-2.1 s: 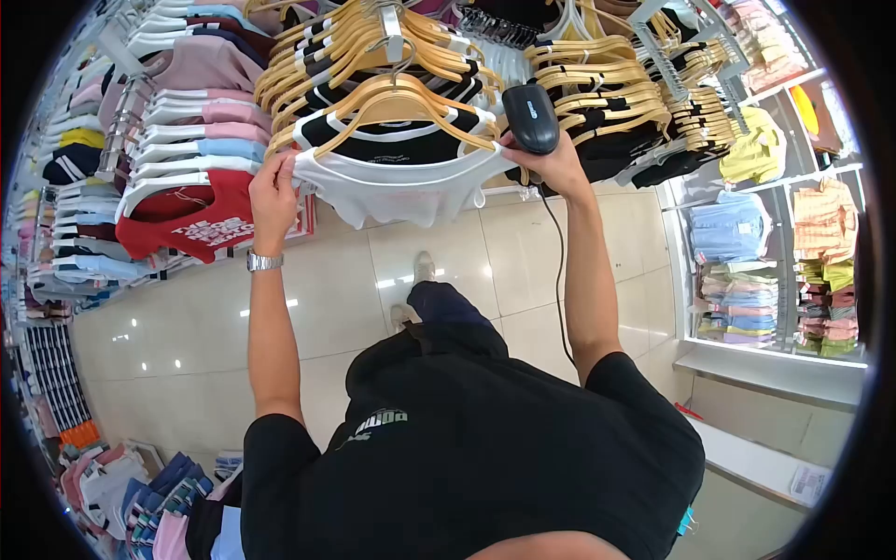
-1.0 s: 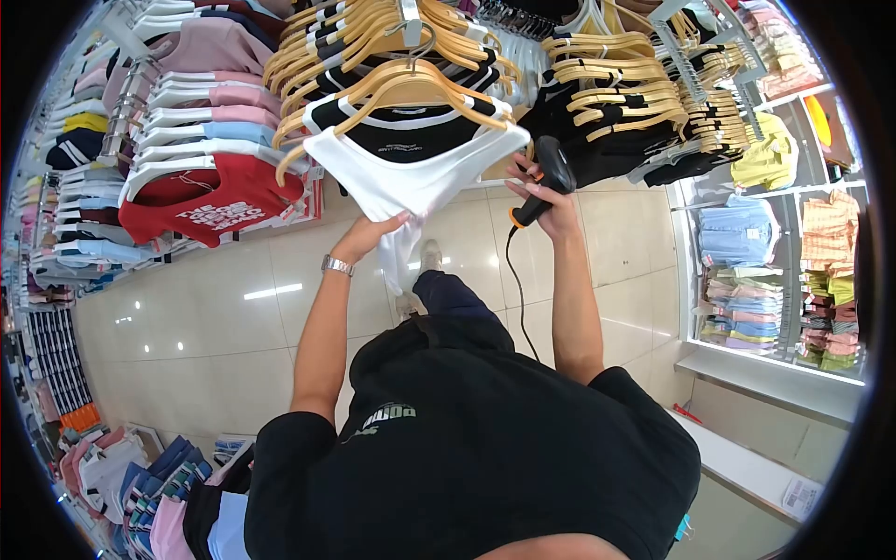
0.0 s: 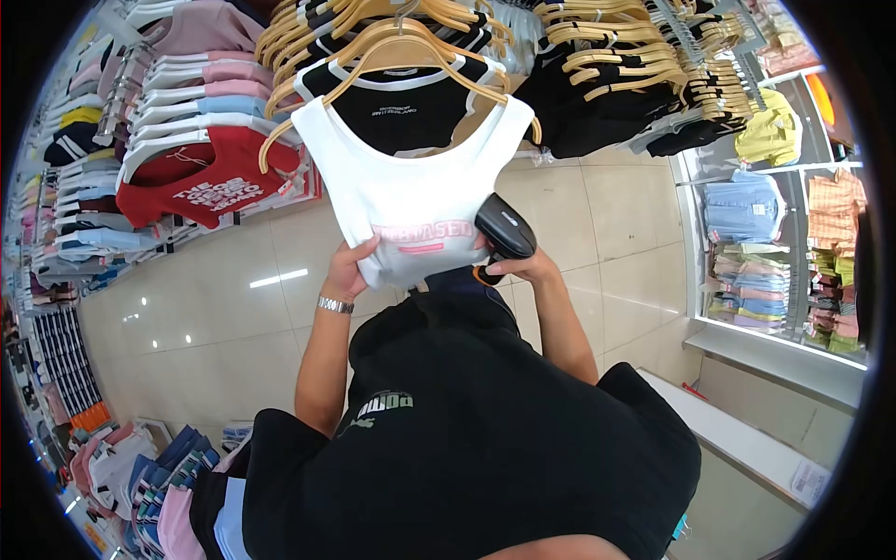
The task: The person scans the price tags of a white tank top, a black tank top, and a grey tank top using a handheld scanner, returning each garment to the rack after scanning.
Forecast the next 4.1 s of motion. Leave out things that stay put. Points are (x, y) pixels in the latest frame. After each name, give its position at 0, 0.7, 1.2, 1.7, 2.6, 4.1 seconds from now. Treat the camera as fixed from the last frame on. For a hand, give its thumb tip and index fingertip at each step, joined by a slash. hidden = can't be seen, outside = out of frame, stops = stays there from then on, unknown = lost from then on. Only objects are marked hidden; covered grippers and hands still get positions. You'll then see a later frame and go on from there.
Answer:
black handheld barcode scanner: (504, 230) (560, 212) (503, 239) (500, 248) (534, 216) (509, 249)
left hand: (371, 237)/(381, 216) (319, 232)/(320, 221) (375, 255)/(382, 247) (369, 263)/(378, 258) (328, 245)/(336, 243) (350, 282)/(362, 295)
right hand: (493, 275)/(481, 232) (544, 241)/(540, 196) (499, 280)/(483, 239) (498, 285)/(483, 255) (524, 252)/(525, 236) (499, 285)/(498, 263)

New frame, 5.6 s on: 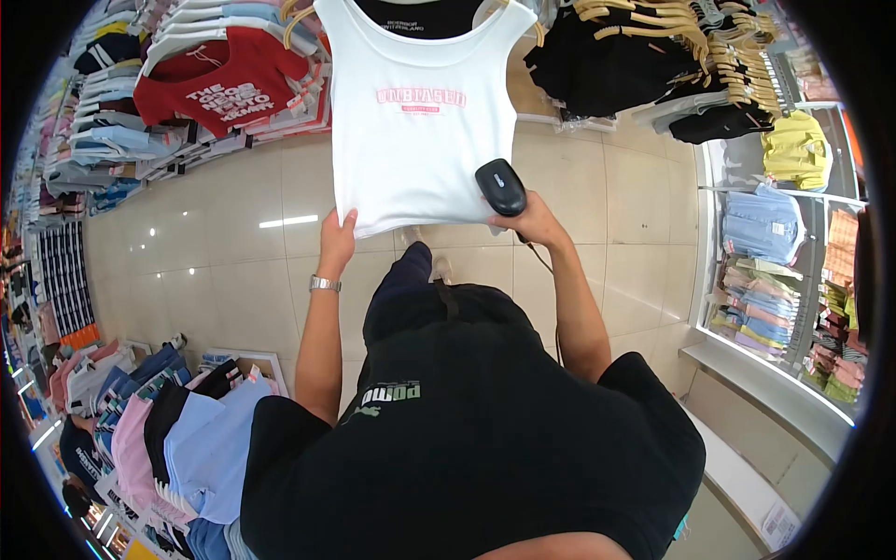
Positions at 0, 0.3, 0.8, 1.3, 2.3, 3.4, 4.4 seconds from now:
black handheld barcode scanner: (501, 189) (485, 162) (479, 139) (488, 134) (526, 186) (579, 50) (542, 86)
white tank top with pink print on wooden hanger: (423, 112) (425, 79) (450, 58) (455, 43) (364, 116) (419, 24) (401, 11)
left hand: (355, 209)/(355, 203) (346, 161)/(332, 142) outside outside (355, 141)/(345, 112) outside outside
right hand: (490, 221)/(495, 200) (478, 193)/(484, 175) (467, 166)/(477, 159) (470, 157)/(484, 155) (519, 208)/(525, 203) (557, 67)/(547, 38) (518, 91)/(522, 77)

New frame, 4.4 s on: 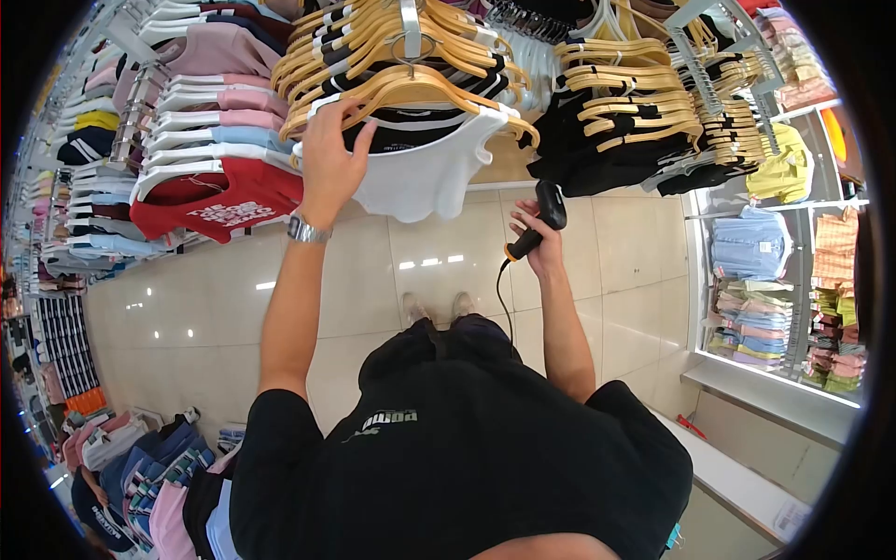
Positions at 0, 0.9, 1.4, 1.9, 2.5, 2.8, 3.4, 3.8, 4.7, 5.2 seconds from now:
black handheld barcode scanner: (547, 210) (479, 173) (478, 181) (484, 251) (524, 251) (549, 241) (506, 261) (485, 286) (527, 282) (545, 300)
white tank top with pink print on wooden hanger: (417, 171) (406, 173) (397, 200) (407, 225) (411, 242) (411, 237) (406, 237) (408, 237) (421, 266) (434, 290)
left hand: (372, 121)/(355, 103) (366, 203)/(360, 196) (373, 227)/(375, 225) (381, 266)/(382, 254) (337, 271)/(344, 268) (310, 262)/(319, 260) (339, 271)/(353, 270) (388, 318)/(384, 306) (347, 328)/(349, 324) (342, 344)/(346, 338)
right hand: (526, 220)/(527, 199) (460, 200)/(462, 175) (461, 206)/(461, 182) (477, 287)/(465, 253) (505, 278)/(506, 250) (530, 262)/(533, 243) (495, 294)/(488, 264) (480, 319)/(470, 293) (514, 313)/(519, 299) (529, 327)/(531, 311)

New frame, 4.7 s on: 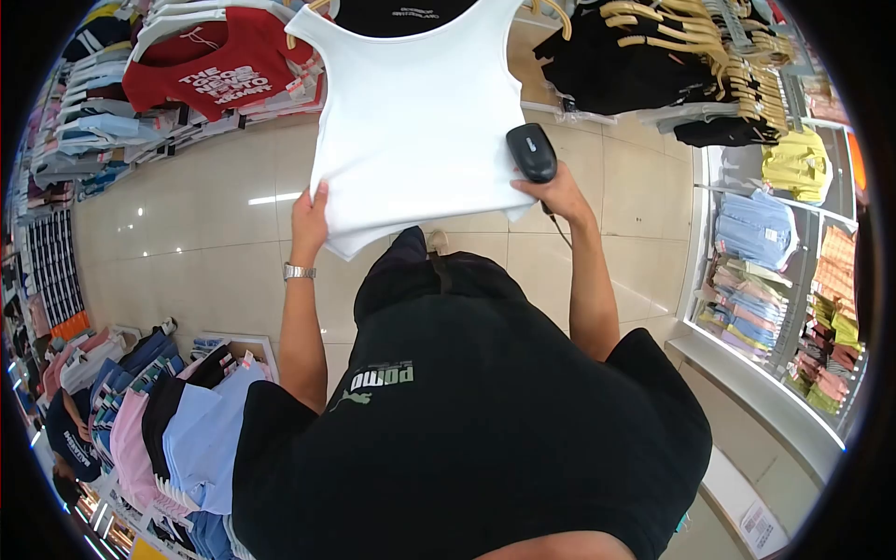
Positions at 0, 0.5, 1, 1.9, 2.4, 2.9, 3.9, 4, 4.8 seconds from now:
black handheld barcode scanner: (532, 154) (552, 172) (537, 189) (496, 207) (464, 224) (471, 219) (481, 261) (471, 270) (456, 268)
white tank top with pink print on wooden hanger: (417, 119) (428, 141) (425, 152) (386, 143) (416, 139) (427, 130) (412, 125) stops
left hand: (324, 182)/(329, 184) (316, 196)/(322, 196) (336, 219)/(344, 215) (368, 249)/(376, 226) (428, 237)/(423, 226) (439, 239)/(442, 231) (424, 211)/(419, 194) (422, 211)/(416, 193) (414, 218)/(409, 200)
right hand: (515, 184)/(522, 174) (530, 199)/(535, 183) (516, 227)/(516, 195) (480, 235)/(474, 217) (447, 262)/(444, 243) (450, 253)/(452, 239) (469, 292)/(473, 283) (461, 302)/(467, 291) (451, 302)/(461, 298)

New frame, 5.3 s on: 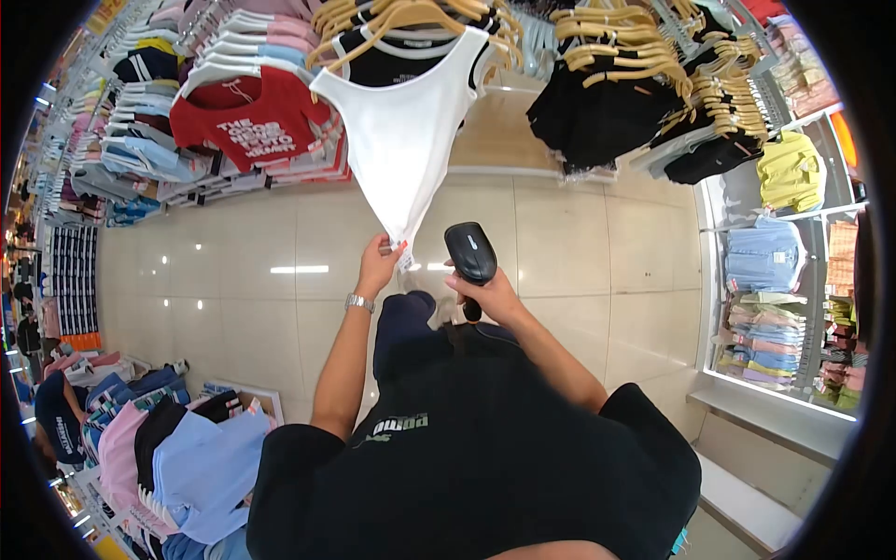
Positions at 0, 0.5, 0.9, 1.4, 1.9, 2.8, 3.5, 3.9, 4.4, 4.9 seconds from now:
black handheld barcode scanner: (470, 256) (475, 204) (454, 133) (445, 61) (489, 61) (630, 84) (547, 4) outside (458, 2) (462, 7)
white tank top with pink print on wooden hanger: (399, 133) (414, 78) (413, 74) (413, 62) (436, 96) (525, 103) (503, 31) (447, 0) (427, 13) (415, 17)
black white-trimmed tank tops on wooden hangers: (399, 60) (399, 60) (399, 60) (399, 60) (399, 60) (408, 60) (408, 56) (419, 45) (423, 37) (415, 31)
left hand: (400, 247)/(394, 238) (368, 151)/(366, 138) (358, 56)/(349, 41) (373, 60)/(365, 66) (426, 120)/(430, 120) (410, 10)/(420, 3) (408, 14)/(417, 7) (416, 11)/(422, 6) (414, 15)/(413, 7) (422, 17)/(410, 5)
right hand: (448, 282)/(448, 268) (445, 231)/(451, 209) (422, 155)/(431, 140) (407, 80)/(429, 53) (444, 84)/(466, 61) (607, 120)/(607, 100) (561, 20)/(541, 21) outside (480, 14)/(448, 15) (469, 24)/(452, 7)

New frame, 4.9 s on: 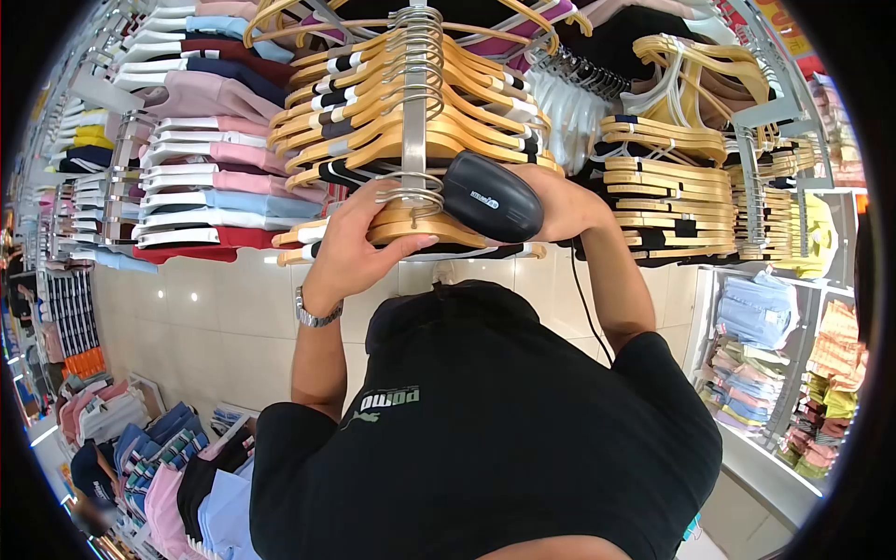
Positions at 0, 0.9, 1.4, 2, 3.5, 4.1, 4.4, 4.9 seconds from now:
black handheld barcode scanner: (491, 197) (544, 183) (510, 176) (514, 177) (658, 262) (670, 397) (666, 445) (591, 436)
white tank top with pink print on wooden hanger: (417, 204) (448, 209) (448, 209) (448, 209) (448, 209) (448, 209) hidden hidden
grey black-trimmed tank top on wooden hanger: hidden hidden hidden hidden (557, 239) (596, 332) (579, 376) (467, 425)
left hand: (428, 239)/(408, 193) (423, 240)/(419, 193) (384, 158)/(383, 136) (383, 164)/(386, 142) (419, 246)/(417, 201) (423, 234)/(405, 184) (394, 276)/(370, 244) (367, 371)/(351, 336)
right hand: (498, 247)/(475, 189) (530, 232)/(527, 173) (507, 222)/(496, 146) (515, 225)/(499, 148) (630, 300)/(632, 240) (632, 412)/(661, 367) (626, 456)/(662, 413) (556, 469)/(570, 413)

